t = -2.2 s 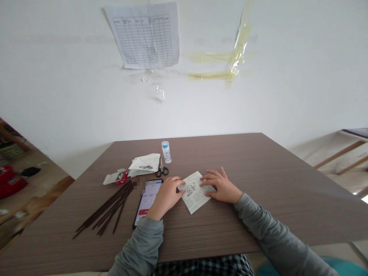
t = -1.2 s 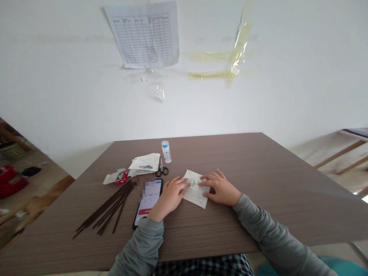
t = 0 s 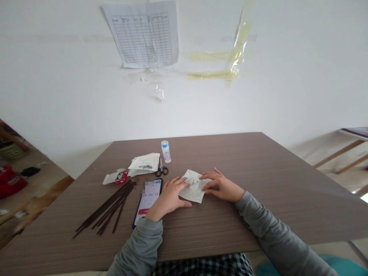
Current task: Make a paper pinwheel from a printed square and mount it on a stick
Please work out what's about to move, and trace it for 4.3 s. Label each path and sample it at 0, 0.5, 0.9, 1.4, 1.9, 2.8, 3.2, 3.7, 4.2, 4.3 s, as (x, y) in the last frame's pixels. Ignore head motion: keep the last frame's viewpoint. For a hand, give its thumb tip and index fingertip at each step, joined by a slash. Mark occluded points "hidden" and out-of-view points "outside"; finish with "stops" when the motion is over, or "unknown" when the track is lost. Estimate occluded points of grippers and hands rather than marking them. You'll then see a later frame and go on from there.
left hand: (189, 206)/(191, 186) (185, 188)/(187, 190) (182, 185)/(186, 186) stops
right hand: (204, 194)/(201, 193) (204, 179)/(201, 183) (208, 183)/(206, 183) (206, 182)/(200, 182) (207, 182)/(201, 182) (205, 181)/(200, 181) (205, 181)/(200, 180) (203, 182)/(199, 178) (202, 181)/(196, 176) (201, 180)/(195, 175)

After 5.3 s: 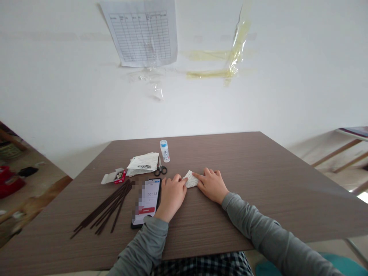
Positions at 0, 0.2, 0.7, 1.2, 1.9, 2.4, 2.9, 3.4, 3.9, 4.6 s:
left hand: (181, 184)/(187, 181) (181, 184)/(187, 181) (184, 183)/(187, 183) (185, 184)/(190, 177) (190, 185)/(189, 177) (191, 186)/(188, 177) (190, 185)/(188, 178) (183, 187)/(186, 179) (176, 188)/(182, 180) (170, 189)/(177, 180)
right hand: (199, 179)/(192, 174) (199, 179)/(192, 174) (196, 180)/(192, 174) (195, 182)/(192, 174) (192, 184)/(192, 174) (195, 184)/(193, 175) stops

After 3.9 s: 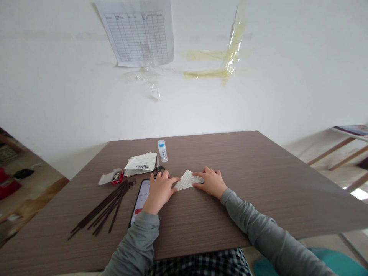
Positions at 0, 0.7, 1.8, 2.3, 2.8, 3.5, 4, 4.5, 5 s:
left hand: (173, 188)/(179, 180) (167, 189)/(174, 180) (182, 185)/(185, 175) (182, 185)/(184, 176) (182, 185)/(185, 176) (183, 186)/(187, 178) (188, 185)/(186, 178) (182, 188)/(184, 176) (172, 191)/(179, 180)
right hand: (194, 184)/(192, 175) (193, 184)/(191, 174) (192, 184)/(191, 175) (196, 183)/(193, 174) (209, 181)/(203, 171) (203, 184)/(193, 179) (193, 186)/(194, 178) (197, 185)/(192, 176) (204, 183)/(196, 176)

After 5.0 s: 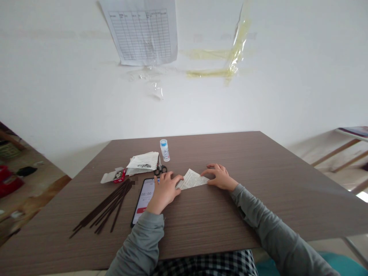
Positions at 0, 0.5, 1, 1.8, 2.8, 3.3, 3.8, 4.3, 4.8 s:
left hand: (175, 190)/(183, 180) (168, 191)/(179, 183) (185, 187)/(183, 182) (184, 188)/(182, 181) (172, 191)/(183, 182) (172, 190)/(181, 182) (175, 189)/(182, 180) (176, 186)/(182, 180) (175, 185)/(182, 181)
right hand: (207, 183)/(200, 176) (212, 180)/(202, 177) (196, 185)/(201, 178) (200, 184)/(198, 175) (213, 181)/(205, 177) (212, 179)/(205, 178) (205, 182)/(200, 175) (208, 182)/(200, 176) (206, 179)/(200, 176)

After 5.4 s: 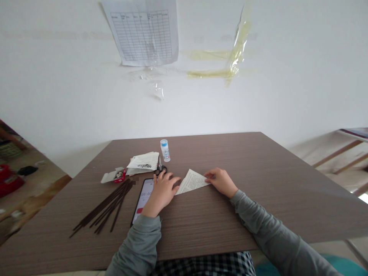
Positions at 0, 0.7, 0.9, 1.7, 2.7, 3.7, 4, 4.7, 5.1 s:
printed paper square: (193, 181) (193, 182) (193, 182) (194, 185) (197, 192) (195, 187) (194, 184) (193, 180) (194, 179)
left hand: (175, 186)/(181, 180) (175, 188)/(183, 183) (175, 188)/(183, 183) (179, 190)/(183, 183) (183, 195)/(186, 183) (182, 189)/(189, 180) (187, 192)/(191, 182) stops
right hand: (206, 180)/(202, 179) (207, 180)/(204, 181) (207, 180)/(205, 181) (204, 179)/(212, 185) (207, 187)/(201, 186) (209, 189)/(196, 185) (205, 186)/(195, 182) (200, 187)/(196, 176) (200, 187)/(195, 175)

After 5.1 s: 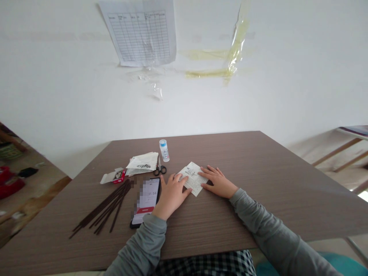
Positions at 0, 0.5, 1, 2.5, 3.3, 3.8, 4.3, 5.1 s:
small black-handled scissors: (159, 167) (159, 167) (160, 166) (194, 177) (197, 178) (196, 179) (202, 171) (205, 167)
left hand: (187, 189)/(189, 179) (160, 174)/(165, 176) (157, 172)/(160, 173) (190, 184)/(193, 186) (183, 184)/(185, 179) (178, 180)/(179, 178) (176, 178)/(179, 179) (175, 175)/(178, 178)
right hand: (199, 186)/(195, 174) (201, 182)/(196, 174) (202, 179)/(198, 175) (198, 182)/(196, 182) (198, 182)/(197, 178) (198, 184)/(195, 178) (204, 176)/(200, 172) (207, 172)/(202, 165)

